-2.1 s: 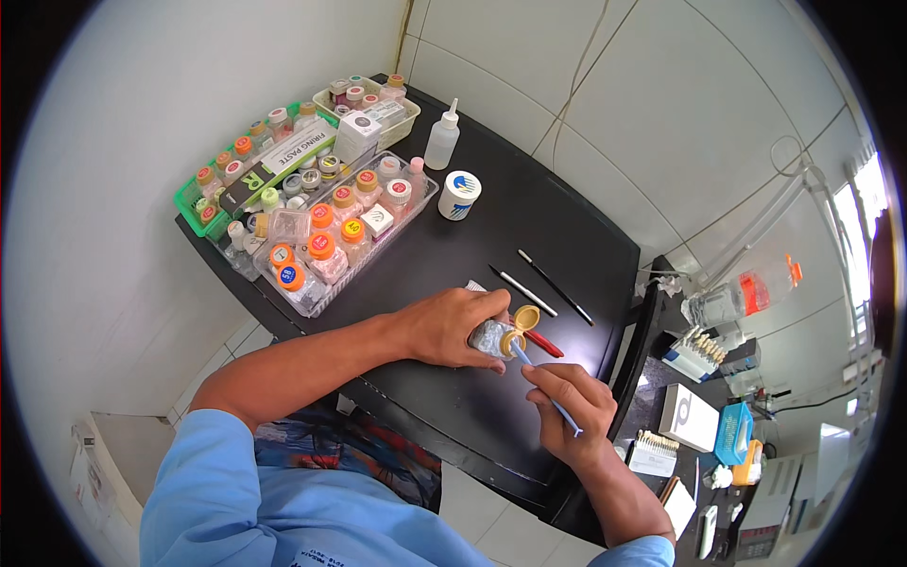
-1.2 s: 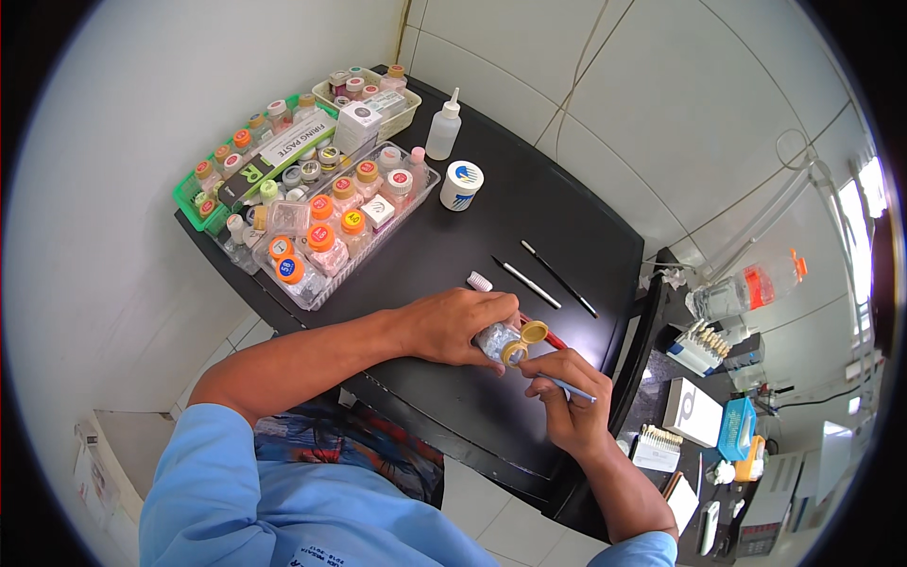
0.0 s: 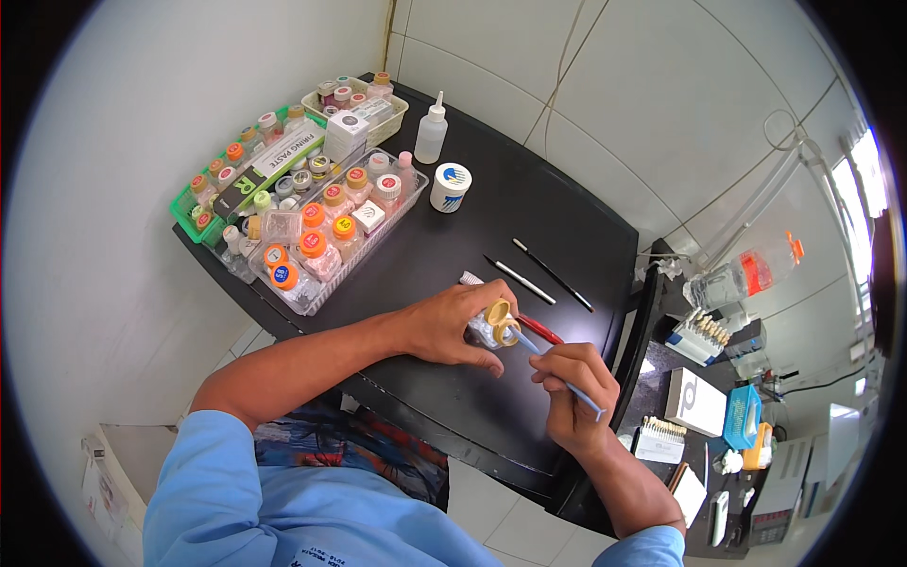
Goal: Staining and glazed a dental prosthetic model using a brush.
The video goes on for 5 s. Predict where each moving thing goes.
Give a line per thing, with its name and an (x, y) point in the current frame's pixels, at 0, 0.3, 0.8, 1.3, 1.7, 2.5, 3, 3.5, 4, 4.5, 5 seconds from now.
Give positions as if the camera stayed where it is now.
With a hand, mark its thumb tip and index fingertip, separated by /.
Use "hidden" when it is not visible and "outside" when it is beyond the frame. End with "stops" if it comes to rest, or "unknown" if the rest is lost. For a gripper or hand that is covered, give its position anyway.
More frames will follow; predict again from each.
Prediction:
light blue applicator tool: (558, 373) (559, 373) (550, 372) (570, 374) (563, 376) (557, 380) (548, 381) (551, 379) (538, 387) (541, 388) (557, 387)
left hand: (498, 376)/(508, 317) (492, 358)/(529, 321) (496, 356)/(508, 312) (490, 360)/(524, 316) (493, 360)/(529, 315) (490, 362)/(523, 319) (491, 366)/(503, 313) (489, 363)/(518, 319) (488, 364)/(510, 316) (489, 367)/(496, 323) (485, 367)/(519, 325)
right hand: (541, 370)/(536, 358) (536, 366)/(529, 353) (540, 371)/(531, 361) (554, 371)/(545, 363) (541, 364)/(535, 353) (528, 379)/(527, 360) (520, 383)/(516, 365) (523, 377)/(521, 359) (514, 387)/(513, 367) (514, 391)/(511, 372) (526, 390)/(529, 371)

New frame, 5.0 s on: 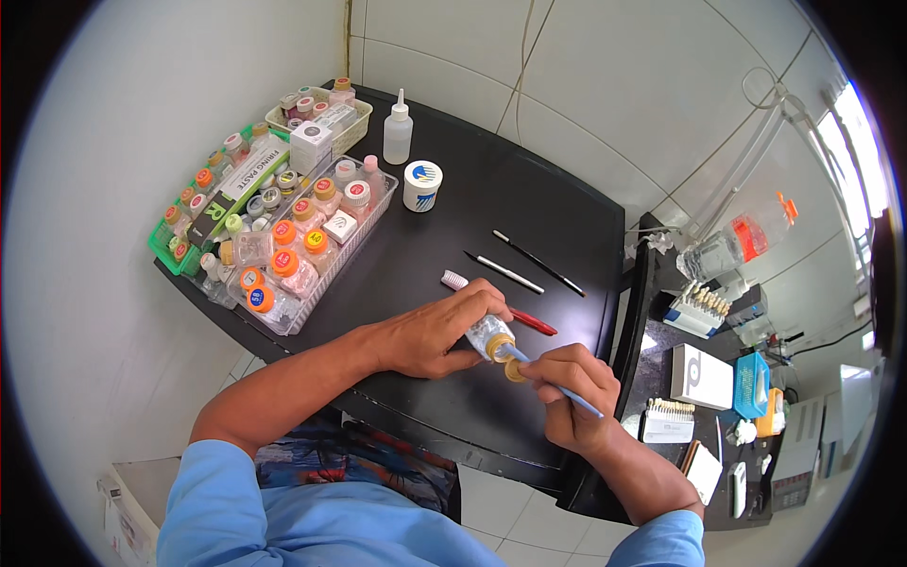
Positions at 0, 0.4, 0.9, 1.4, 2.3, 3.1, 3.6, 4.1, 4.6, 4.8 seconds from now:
light blue applicator tool: (553, 381) (540, 388) (538, 385) (534, 389) (534, 396) (526, 392) (532, 390) (552, 384) (545, 379) (543, 384)
clear powder bottle with tan flip cap: (490, 337) (479, 341) (483, 322) (477, 333) (471, 334) (480, 337) (494, 331) (486, 341) stops
left hand: (478, 366)/(508, 320) (481, 363)/(485, 314) (487, 355)/(500, 305) (480, 355)/(486, 308) (483, 358)/(484, 308) (484, 363)/(492, 316) (480, 361)/(507, 314) (482, 358)/(493, 315) stops
right hand: (521, 387)/(521, 368) (508, 394)/(507, 369) (522, 402)/(516, 377) (507, 396)/(507, 371) (514, 405)/(514, 383) (506, 405)/(503, 381) (513, 402)/(513, 378) (523, 389)/(527, 370) (516, 392)/(515, 369) (516, 389)/(519, 368)

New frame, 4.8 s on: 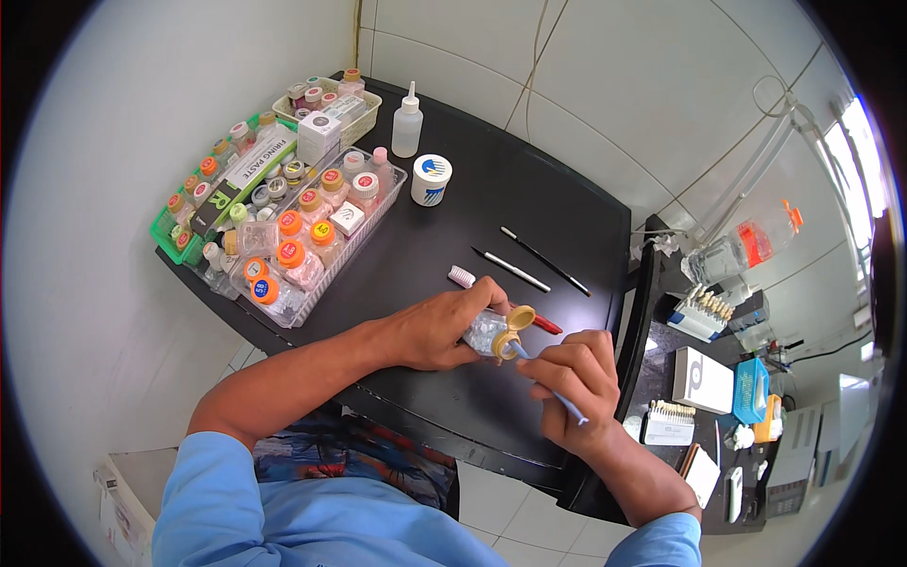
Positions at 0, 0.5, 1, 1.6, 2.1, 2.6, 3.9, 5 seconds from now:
light blue applicator tool: (548, 383) (543, 387) (557, 374) (575, 330) (583, 317) (582, 301) (584, 320) (627, 304)
clear powder bottle with tan flip cap: (490, 335) (495, 337) (493, 329) (492, 322) (491, 316) (470, 274) (130, 180) (239, 151)
left hand: (490, 358)/(503, 314) (484, 361)/(517, 319) (489, 356)/(500, 309) (488, 351)/(504, 307) (485, 341)/(512, 289) (474, 301)/(477, 247) (149, 185)/(152, 153) (272, 169)/(274, 149)
right hand: (522, 387)/(526, 366) (513, 397)/(517, 375) (518, 396)/(531, 356) (586, 323)/(564, 304) (606, 310)/(575, 326) (620, 293)/(589, 276) (608, 305)/(582, 314) (638, 297)/(623, 305)

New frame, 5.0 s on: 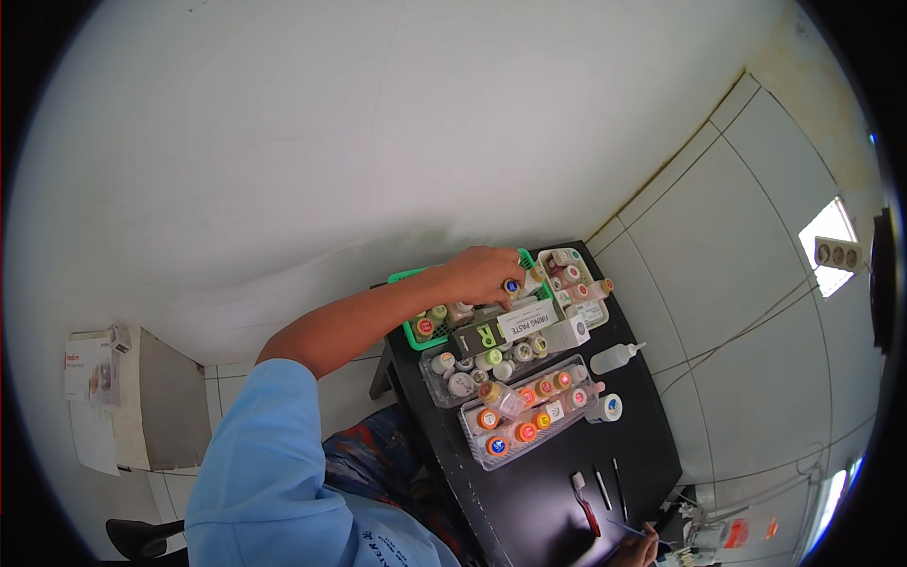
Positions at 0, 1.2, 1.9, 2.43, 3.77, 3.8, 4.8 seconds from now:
light blue applicator tool: (638, 533) (621, 530) (627, 537) (620, 538) (557, 564) (556, 564) (573, 565)
white powder bottle with tan flip cap: (533, 279) (540, 270) (570, 488) (543, 503) (546, 525) stops
left hand: (506, 305)/(517, 288) (536, 285)/(537, 262) (564, 460)/(579, 461) (544, 469)/(543, 491) (528, 542)/(558, 510) (527, 543)/(558, 511) (526, 547)/(551, 519)
right hand: (647, 533)/(635, 532) (643, 531)/(629, 523) (647, 538)/(634, 528) (645, 540)/(629, 529) (540, 566)/(554, 553) (537, 564)/(551, 552) (556, 557)/(564, 552)

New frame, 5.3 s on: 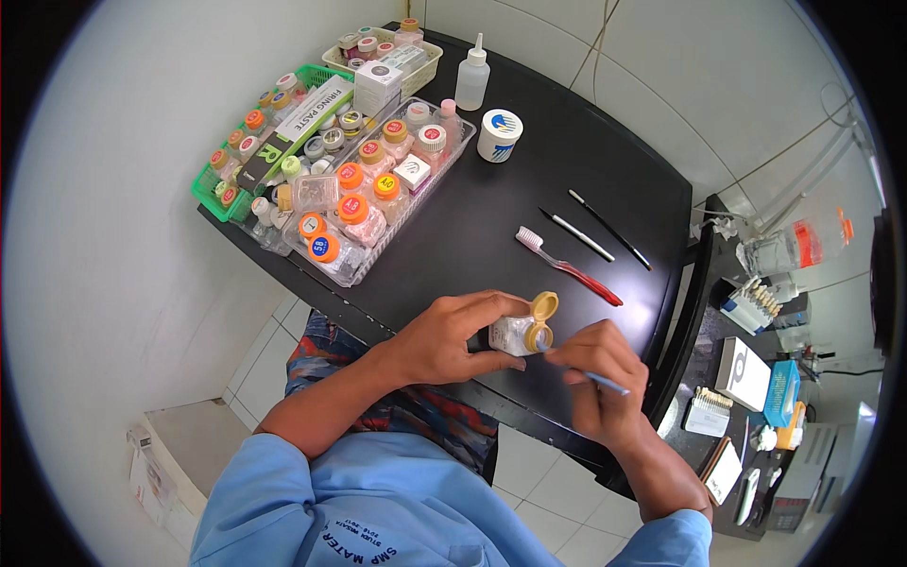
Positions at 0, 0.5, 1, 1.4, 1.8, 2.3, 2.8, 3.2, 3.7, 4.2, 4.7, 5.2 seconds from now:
light blue applicator tool: (588, 376) (601, 364) (596, 361) (594, 357) (581, 363) (590, 363) (607, 361) (588, 353) (587, 350) (604, 355) (590, 372) (592, 368)
white powder bottle with tan flip cap: (517, 335) (517, 331) (519, 334) (518, 332) (503, 334) (510, 327) (512, 331) (513, 323) (511, 317) (511, 316) (515, 330) (516, 330)
left hand: (519, 369)/(529, 312) (516, 362)/(526, 311) (515, 363)/(534, 310) (512, 367)/(537, 305) (514, 361)/(512, 293) (520, 367)/(518, 308) (521, 374)/(529, 301) (517, 361)/(527, 289) (511, 345)/(525, 292) (512, 344)/(528, 280) (510, 349)/(514, 293) (515, 354)/(512, 298)
right hand: (558, 369)/(553, 355) (577, 364)/(575, 356) (569, 360)/(564, 354) (577, 352)/(569, 350) (565, 364)/(560, 352) (564, 355)/(554, 348) (601, 360)/(592, 348) (572, 351)/(562, 345) (572, 345)/(563, 340) (597, 360)/(591, 352) (566, 369)/(562, 358) (572, 365)/(564, 357)

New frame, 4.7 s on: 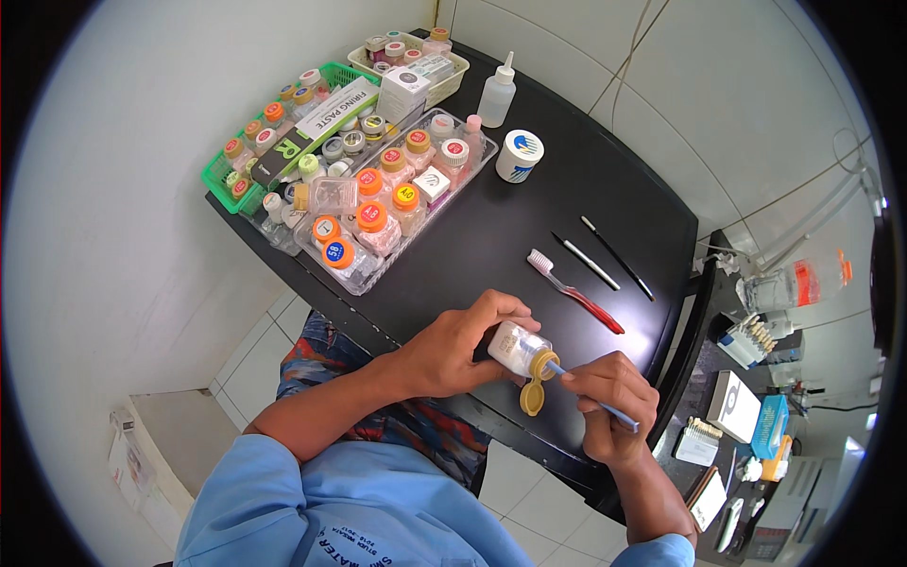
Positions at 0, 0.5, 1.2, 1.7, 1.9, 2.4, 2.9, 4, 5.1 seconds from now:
left hand: (513, 369)/(523, 314) (517, 374)/(520, 319) (516, 379)/(540, 321) (518, 381)/(508, 316) (524, 379)/(513, 313) (528, 389)/(512, 316) (525, 392)/(520, 323) (516, 379)/(511, 320) (512, 384)/(507, 326)
right hand: (569, 392)/(566, 382) (575, 389)/(568, 381) (584, 380)/(576, 375) (582, 385)/(572, 377) (571, 380)/(562, 372) (594, 385)/(586, 377) (584, 383)/(572, 374) (564, 403)/(567, 389) (561, 401)/(556, 385)

